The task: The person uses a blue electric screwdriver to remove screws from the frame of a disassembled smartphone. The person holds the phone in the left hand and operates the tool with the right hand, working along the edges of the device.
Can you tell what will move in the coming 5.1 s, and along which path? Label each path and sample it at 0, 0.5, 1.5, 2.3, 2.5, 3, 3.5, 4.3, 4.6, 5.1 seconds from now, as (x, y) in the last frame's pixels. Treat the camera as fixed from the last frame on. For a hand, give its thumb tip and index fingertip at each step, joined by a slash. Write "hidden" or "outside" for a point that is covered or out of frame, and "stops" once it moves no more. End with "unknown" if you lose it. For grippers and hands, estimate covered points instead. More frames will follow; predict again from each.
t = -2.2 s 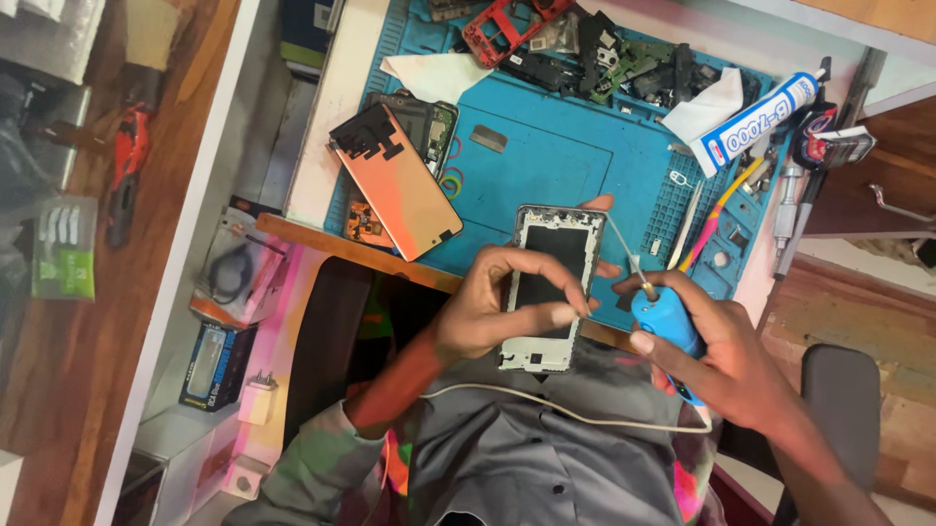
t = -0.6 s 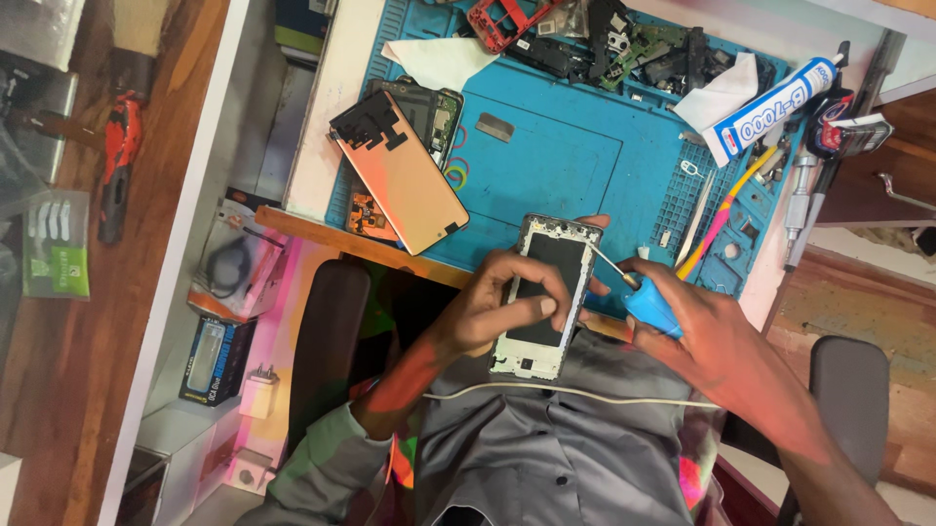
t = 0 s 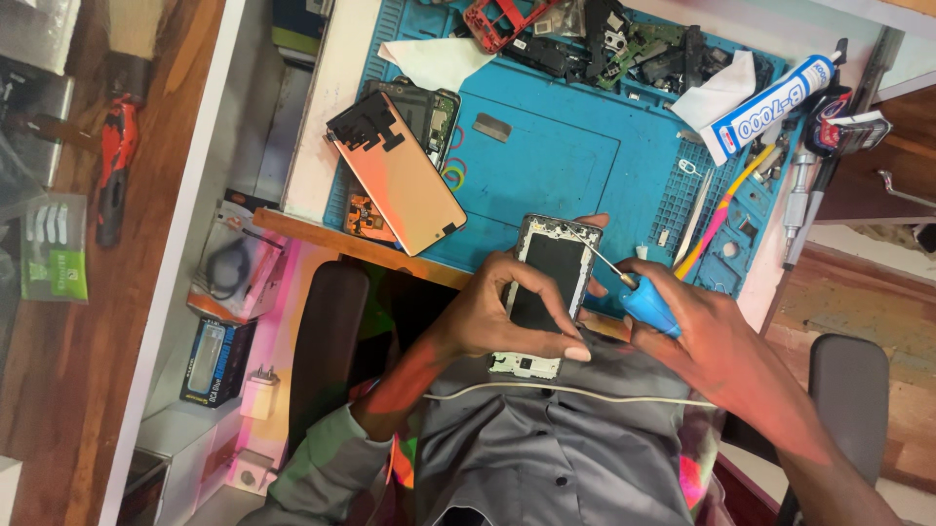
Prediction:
blue electric screwdriver: (649, 305) (648, 304) (650, 307) (652, 306) (652, 305) (635, 314) (623, 321) (617, 324) stops
left hand: (574, 359)/(566, 340) (575, 352)/(570, 334) (582, 333)/(581, 325) (583, 328)/(574, 320) (580, 324)/(572, 317) (581, 305)/(593, 294) (573, 280)/(599, 266) stops
right hand: (623, 330)/(626, 264) (623, 329)/(627, 263) (622, 332)/(623, 270) (623, 331)/(624, 268) (630, 331)/(628, 272) (614, 338)/(618, 278) (608, 343)/(610, 287) (600, 347)/(607, 292) stops

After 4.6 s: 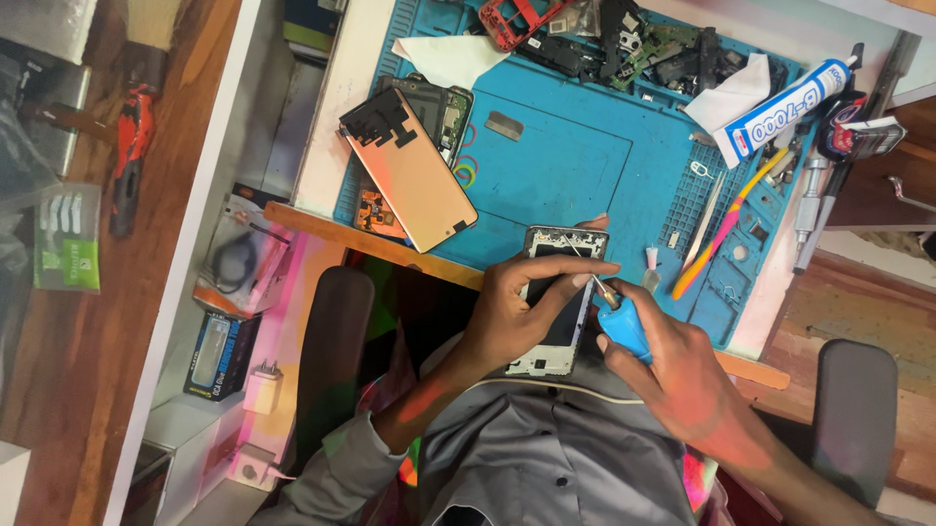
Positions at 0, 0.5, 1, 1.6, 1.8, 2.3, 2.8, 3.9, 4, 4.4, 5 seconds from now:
left hand: (585, 278)/(611, 264) (584, 276)/(609, 268) (580, 272)/(605, 264) (582, 277)/(607, 271) (580, 276)/(605, 270) (583, 283)/(609, 273) (584, 281)/(607, 278) (573, 274)/(597, 276) stops

